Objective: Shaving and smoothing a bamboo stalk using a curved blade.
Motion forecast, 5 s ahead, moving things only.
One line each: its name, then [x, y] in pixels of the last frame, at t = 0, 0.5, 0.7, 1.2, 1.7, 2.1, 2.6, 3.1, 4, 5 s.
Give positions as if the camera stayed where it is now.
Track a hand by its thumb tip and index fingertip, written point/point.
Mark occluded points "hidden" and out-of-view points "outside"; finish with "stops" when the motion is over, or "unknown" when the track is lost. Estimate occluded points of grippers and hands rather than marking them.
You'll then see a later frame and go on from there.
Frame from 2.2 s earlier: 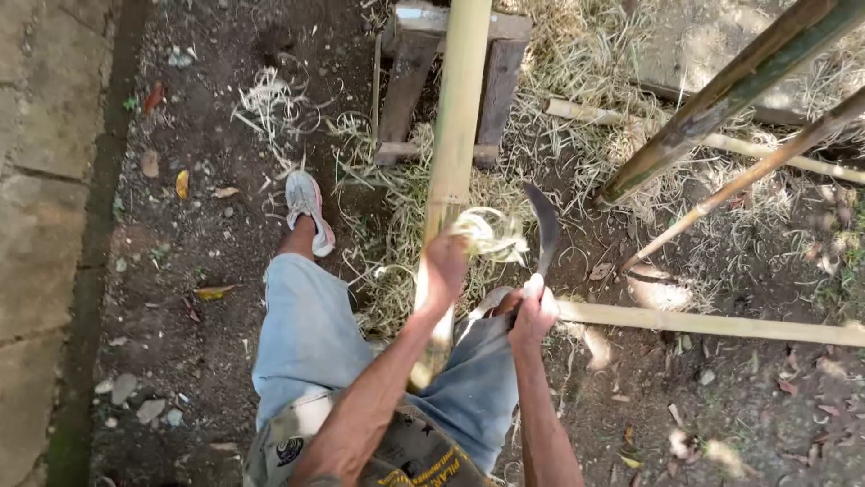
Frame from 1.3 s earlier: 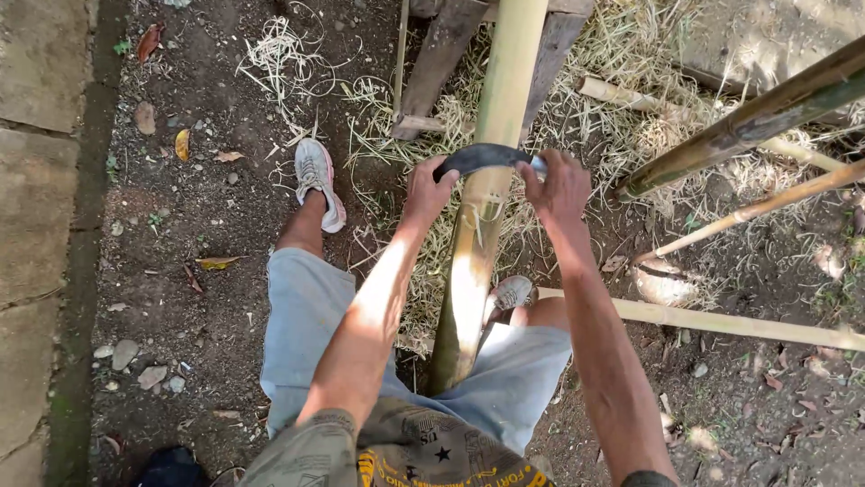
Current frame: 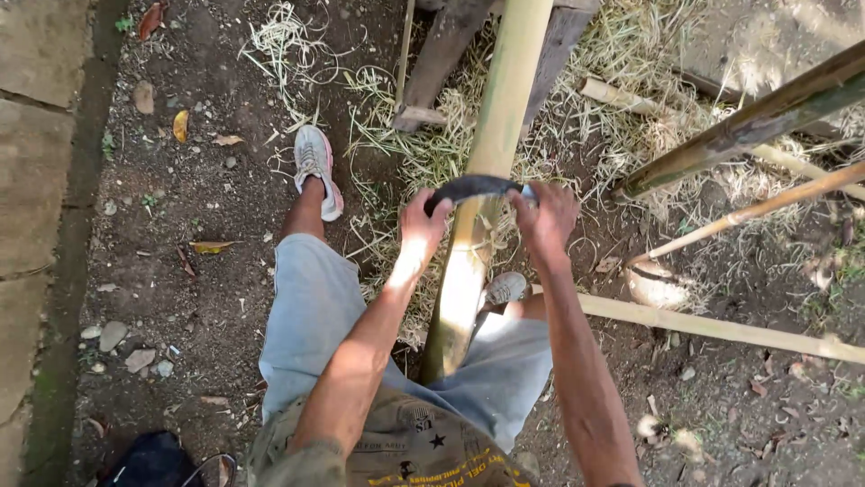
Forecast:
curved sickle blade: [478, 185] [462, 258] [464, 259] [495, 151] [495, 152] [489, 196] [479, 273] [493, 177] [489, 182] [494, 176]
left hand: [445, 203]/[440, 205] [427, 267]/[421, 267] [429, 269]/[422, 270] [461, 165]/[454, 170] [460, 167]/[456, 171] [454, 205]/[448, 203] [447, 280]/[439, 278] [455, 188]/[448, 187] [451, 194]/[446, 199] [460, 184]/[453, 182]
right hand: [508, 193]/[528, 188] [498, 273]/[512, 265] [499, 271]/[511, 262] [529, 167]/[546, 167] [526, 167]/[542, 166] [519, 210]/[532, 211] [510, 280]/[524, 271] [519, 191]/[530, 202] [517, 193]/[536, 191] [522, 186]/[531, 206]

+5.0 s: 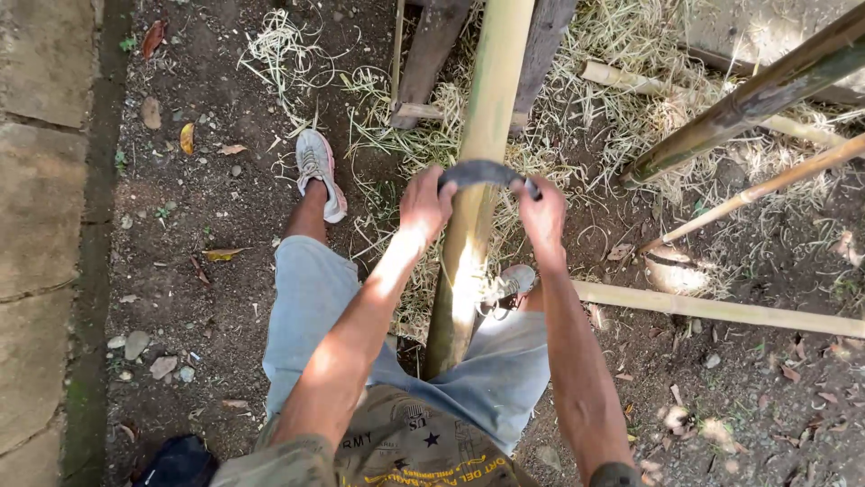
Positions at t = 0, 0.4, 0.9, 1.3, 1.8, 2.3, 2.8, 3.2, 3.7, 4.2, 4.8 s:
curved sickle blade: [484, 172] [485, 210] [491, 207] [482, 271] [495, 182] [493, 212] [473, 233] [436, 231] [427, 215] [430, 169] [434, 184]
thick pale shaved bamboo stalk: [476, 189] [476, 189] [476, 189] [476, 189] [476, 189] [476, 189] [476, 189] [461, 169] [459, 164] [461, 184] [466, 191]
left hand: [449, 182]/[442, 180] [454, 215]/[450, 221] [458, 212]/[447, 207] [447, 284]/[442, 284] [463, 188]/[453, 185] [458, 222]/[451, 220] [489, 328]/[454, 286] [461, 329]/[458, 306] [467, 321]/[439, 290] [467, 300]/[421, 275] [419, 287]/[385, 259]
right hand: [513, 181]/[524, 200] [514, 212]/[524, 220] [515, 218]/[528, 213] [515, 283]/[519, 269] [526, 191]/[529, 198] [520, 220]/[530, 222] [516, 251]/[520, 247] [471, 243]/[486, 232] [462, 231]/[473, 228] [470, 212]/[484, 224] [477, 214]/[492, 213]

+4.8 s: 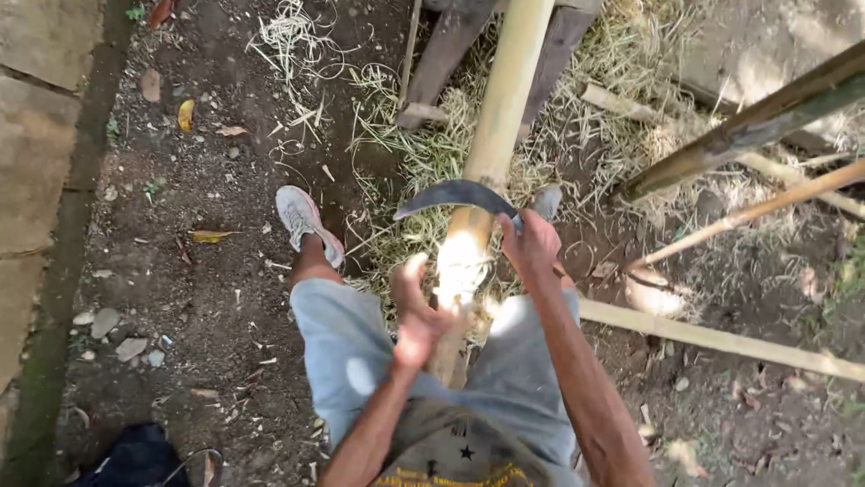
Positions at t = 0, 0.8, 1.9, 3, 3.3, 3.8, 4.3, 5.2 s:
curved sickle blade: [464, 192] [486, 167] [491, 230] [503, 200] [507, 196] [495, 293] [510, 192] [508, 189]
left hand: [447, 290]/[418, 259] [453, 180]/[447, 173] [459, 232]/[450, 225] [480, 205]/[470, 201] [484, 197]/[471, 183] [474, 298]/[469, 295] [478, 195]/[475, 193] [480, 190]/[477, 181]
right hand: [503, 224]/[516, 225] [521, 193]/[540, 211] [525, 246]/[537, 247] [523, 212]/[535, 213] [524, 206]/[536, 210] [515, 304]/[525, 301] [529, 205]/[540, 208] [519, 200]/[541, 208]

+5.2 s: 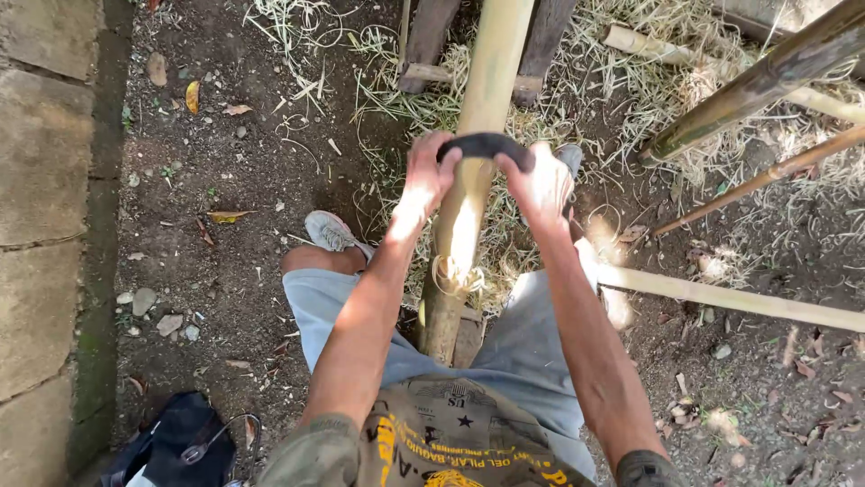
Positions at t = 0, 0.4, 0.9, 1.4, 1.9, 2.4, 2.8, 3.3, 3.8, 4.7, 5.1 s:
curved sickle blade: [487, 145] [477, 206] [476, 185] [459, 245] [465, 226] [486, 124] [484, 137] [481, 182] [429, 158] [446, 223] [457, 202]
thick pale shaved bamboo stalk: [472, 179] [472, 179] [472, 179] [472, 179] [472, 179] [472, 179] [472, 179] [472, 179] [473, 118] [471, 146] [471, 146]
left hand: [455, 148]/[452, 139] [442, 212]/[438, 208] [441, 189]/[436, 182] [423, 248]/[422, 245] [426, 230]/[423, 228] [452, 132]/[439, 135] [450, 143]/[439, 141] [453, 192]/[438, 178] [468, 287]/[427, 248] [414, 211]/[409, 212] [400, 166]/[409, 168]
right hand: [498, 156]/[525, 163] [497, 227]/[512, 224] [487, 195]/[514, 202] [473, 256]/[495, 252] [498, 250]/[504, 231] [518, 143]/[535, 160] [514, 154]/[533, 166] [506, 203]/[520, 210] [471, 195]/[489, 199] [498, 224]/[484, 204] [500, 199]/[487, 184]

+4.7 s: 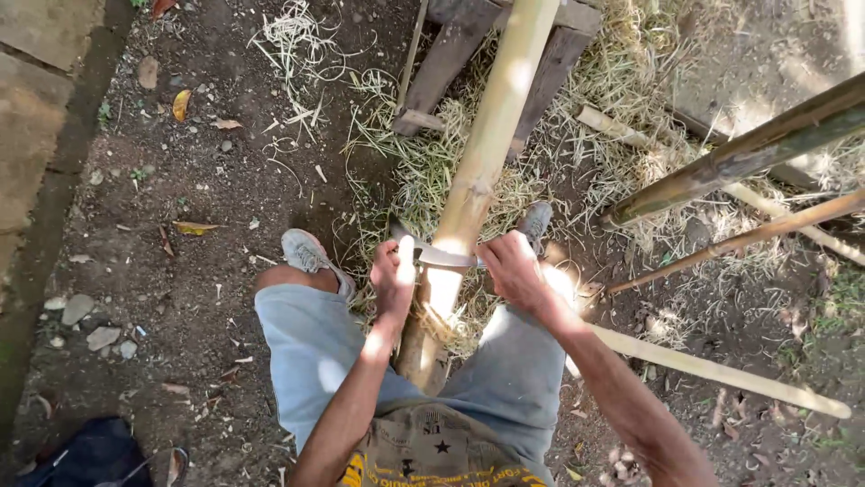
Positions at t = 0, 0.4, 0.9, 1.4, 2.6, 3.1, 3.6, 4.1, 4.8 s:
curved sickle blade: [443, 257] [452, 238] [458, 200] [457, 191] [450, 258] [452, 239] [465, 190] [465, 190] [453, 256]
left hand: [413, 242]/[405, 242] [398, 198]/[406, 201] [399, 158]/[409, 166] [467, 293]/[426, 261] [342, 331]/[327, 306] [333, 323]/[325, 309] stops
right hand: [493, 263]/[483, 243] [497, 240]/[487, 225] [509, 204]/[512, 189] [515, 195]/[517, 198] [509, 239]/[511, 226] [512, 205]/[515, 207] [510, 210]/[519, 205] [527, 205]/[533, 195] [504, 229]/[512, 227]

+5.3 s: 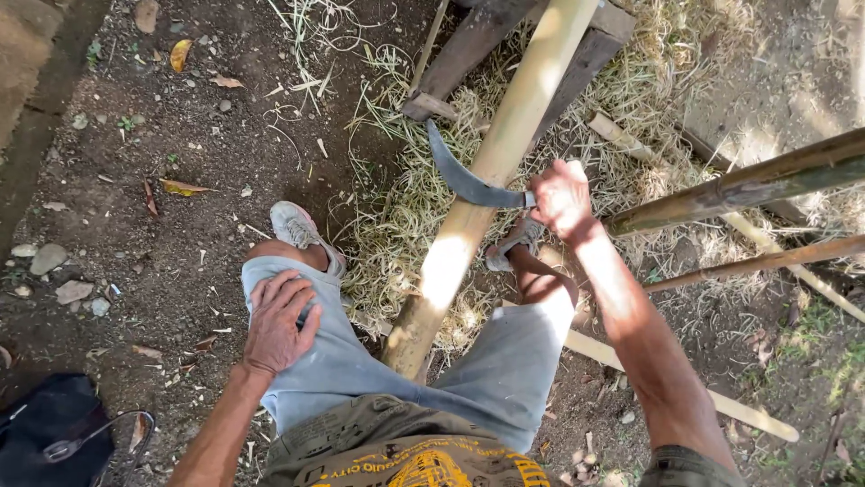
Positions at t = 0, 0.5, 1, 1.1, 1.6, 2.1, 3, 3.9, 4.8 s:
curved sickle blade: [470, 188] [496, 165] [451, 250] [480, 191] [468, 194] [449, 210] [451, 206] [491, 149] [497, 174]
left hand: [320, 310]/[313, 295] [321, 312]/[315, 298] [321, 312]/[315, 298] [323, 312]/[317, 297] [319, 308]/[313, 295] [317, 309]/[309, 295] [315, 304]/[309, 292] [315, 304]/[308, 291] [467, 168]/[466, 162]
right hand: [517, 210]/[524, 217] [542, 193]/[557, 199] [513, 237]/[517, 236] [525, 213]/[528, 213] [527, 216]/[531, 209] [507, 209]/[515, 206] [510, 215]/[514, 206] [512, 203]/[516, 205] [529, 201]/[530, 206]

